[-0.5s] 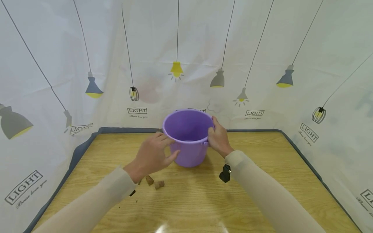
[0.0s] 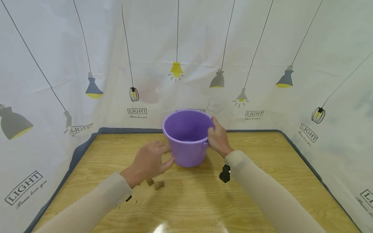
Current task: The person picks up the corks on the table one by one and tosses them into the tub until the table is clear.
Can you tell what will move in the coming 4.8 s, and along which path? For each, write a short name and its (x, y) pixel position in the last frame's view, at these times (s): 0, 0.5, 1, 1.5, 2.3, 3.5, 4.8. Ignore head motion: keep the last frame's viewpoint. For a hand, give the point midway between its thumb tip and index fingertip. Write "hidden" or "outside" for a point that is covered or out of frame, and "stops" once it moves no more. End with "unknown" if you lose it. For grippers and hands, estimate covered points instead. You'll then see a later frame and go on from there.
brown cork stopper: (159, 184) (159, 184) (159, 184) hidden hidden (167, 170) (173, 150)
left hand: (175, 154) (169, 162) (167, 169) (164, 177) (161, 181) (169, 169) (177, 149)

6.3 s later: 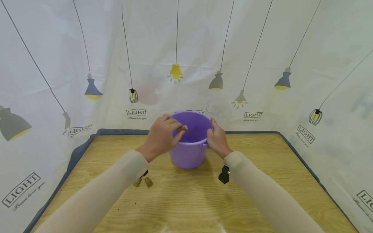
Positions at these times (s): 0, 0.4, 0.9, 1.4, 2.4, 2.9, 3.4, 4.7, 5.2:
left hand: (184, 130) (185, 130) (185, 131) (184, 130) (177, 134) (169, 135) (163, 142) (153, 169) (150, 176)

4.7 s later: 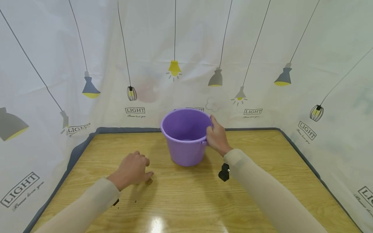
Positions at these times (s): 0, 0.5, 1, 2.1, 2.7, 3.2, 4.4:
dark brown cork stopper: hidden hidden hidden (153, 171) (159, 163) (164, 158) (173, 139)
left hand: (153, 168) (149, 174) (150, 178) (157, 172) (163, 165) (167, 158) (176, 140)

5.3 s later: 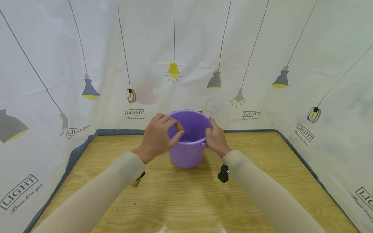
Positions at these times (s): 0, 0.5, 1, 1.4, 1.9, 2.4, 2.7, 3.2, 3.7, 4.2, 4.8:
left hand: (182, 130) (184, 129) (184, 132) (184, 128) (182, 127) (177, 128) (174, 130) (167, 132) (159, 137) (154, 147) (145, 161)

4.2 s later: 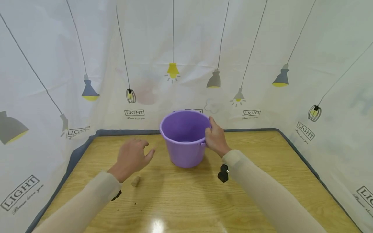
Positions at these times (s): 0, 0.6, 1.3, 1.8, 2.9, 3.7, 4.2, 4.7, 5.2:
light tan cork stopper: (136, 181) (136, 181) hidden hidden hidden (143, 160) (145, 153) (149, 142) (155, 133)
left hand: (153, 147) (145, 161) (140, 174) (138, 177) (138, 176) (146, 163) (150, 153) (154, 143) (158, 136)

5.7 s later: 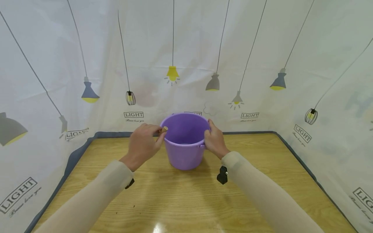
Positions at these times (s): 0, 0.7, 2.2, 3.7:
light tan cork stopper: (164, 130) (174, 127) hidden hidden
left hand: (167, 131) (176, 129) (187, 129) (168, 128)

